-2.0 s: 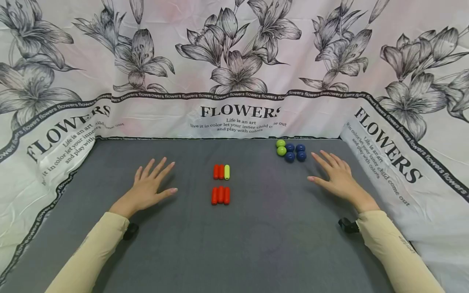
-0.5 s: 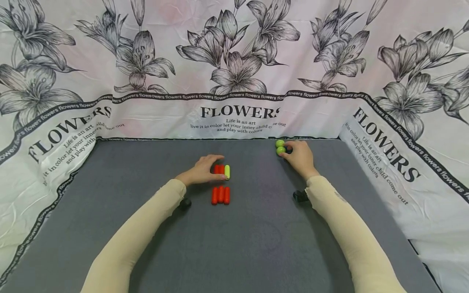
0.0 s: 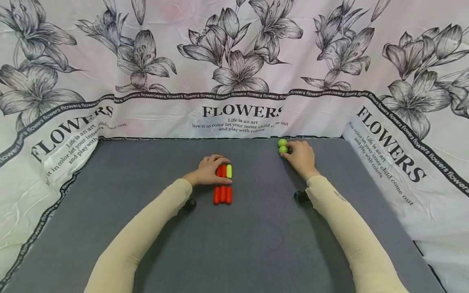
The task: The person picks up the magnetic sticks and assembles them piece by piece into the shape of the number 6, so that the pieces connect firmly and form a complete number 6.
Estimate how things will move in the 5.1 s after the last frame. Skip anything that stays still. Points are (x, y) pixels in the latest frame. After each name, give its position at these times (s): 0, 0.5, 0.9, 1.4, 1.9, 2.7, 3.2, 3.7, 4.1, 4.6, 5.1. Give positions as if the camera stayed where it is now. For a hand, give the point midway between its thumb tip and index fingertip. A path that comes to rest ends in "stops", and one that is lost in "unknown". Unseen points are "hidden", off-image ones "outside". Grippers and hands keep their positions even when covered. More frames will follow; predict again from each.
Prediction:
lime green magnetic stick: (229, 172) (229, 171) (229, 171) (231, 170) (243, 162) (249, 168) (258, 171) (262, 173) (264, 174) stops
lime green ball: (283, 150) (282, 150) (282, 149) (280, 158) (279, 169) (276, 172) (274, 173) (274, 173) (276, 174) stops
left hand: (234, 171) (234, 172) (235, 172) (237, 171) (248, 163) (255, 169) (264, 174) (268, 175) stops
right hand: (286, 149) (285, 150) (285, 149) (283, 158) (282, 168) (278, 172) (276, 172) (276, 173) (278, 174) stops

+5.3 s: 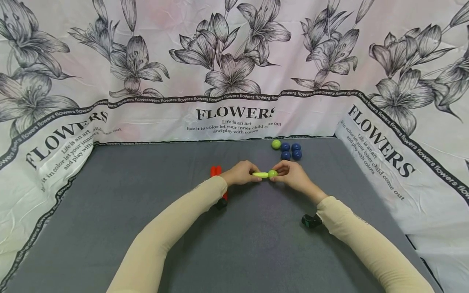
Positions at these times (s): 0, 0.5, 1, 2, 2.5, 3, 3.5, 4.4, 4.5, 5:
lime green ball: (276, 144) (276, 144) (276, 144) (276, 143) (276, 144) (276, 144) (272, 144) (259, 153) (255, 157) (246, 168)
left hand: (265, 178) (267, 158) (275, 146) (277, 142) (279, 143) (280, 143) (276, 144) (262, 154) (259, 158) (251, 169)

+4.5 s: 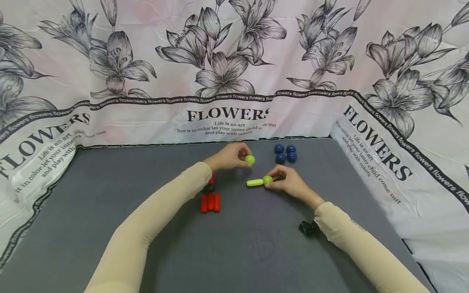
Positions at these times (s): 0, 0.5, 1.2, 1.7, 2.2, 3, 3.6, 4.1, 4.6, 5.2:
lime green ball: (250, 160) (241, 173) (241, 181) stops
left hand: (254, 161) (245, 173) (246, 182) (246, 183) (246, 183) (215, 187) (209, 176) (212, 176) (209, 177) (207, 173)

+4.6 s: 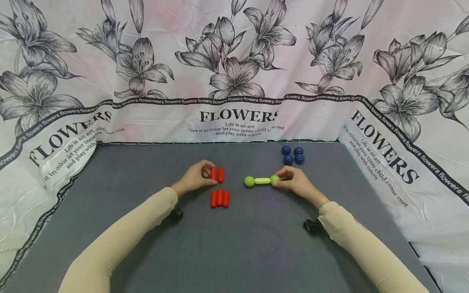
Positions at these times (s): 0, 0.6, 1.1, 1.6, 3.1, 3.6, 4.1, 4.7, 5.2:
red magnetic stick: (213, 173) (211, 173) (218, 172) (235, 179) (250, 194) stops
left hand: (219, 175) (217, 171) (224, 170) (240, 176) (253, 189) (255, 194) (255, 194) (255, 193) (254, 190)

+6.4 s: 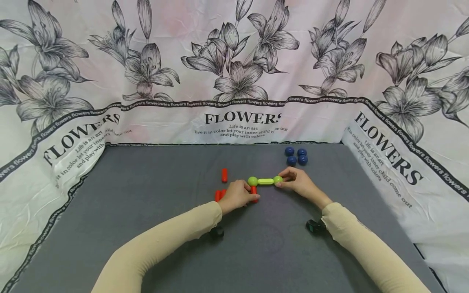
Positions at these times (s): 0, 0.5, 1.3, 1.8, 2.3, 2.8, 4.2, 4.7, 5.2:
dark blue ball: (292, 161) (292, 161) (292, 161) (292, 161) (292, 161) (291, 161) (263, 206) (258, 208) (257, 207)
right hand: (280, 180) (279, 180) (280, 180) (280, 179) (295, 157) (293, 161) (267, 205) (262, 208) (262, 207)

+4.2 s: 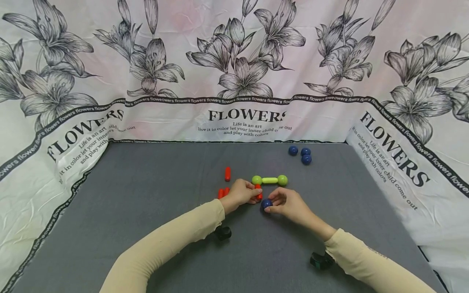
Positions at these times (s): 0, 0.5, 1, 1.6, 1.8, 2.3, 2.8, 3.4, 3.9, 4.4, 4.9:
red magnetic stick: (228, 173) (228, 173) (228, 173) (228, 173) (228, 173) (228, 173) (228, 173) (228, 173) (228, 173) (229, 173) (245, 179)
left hand: (263, 190) (263, 190) (263, 190) (263, 190) (263, 191) (252, 178) (232, 168) (233, 171) (234, 171) (235, 170) (250, 176)

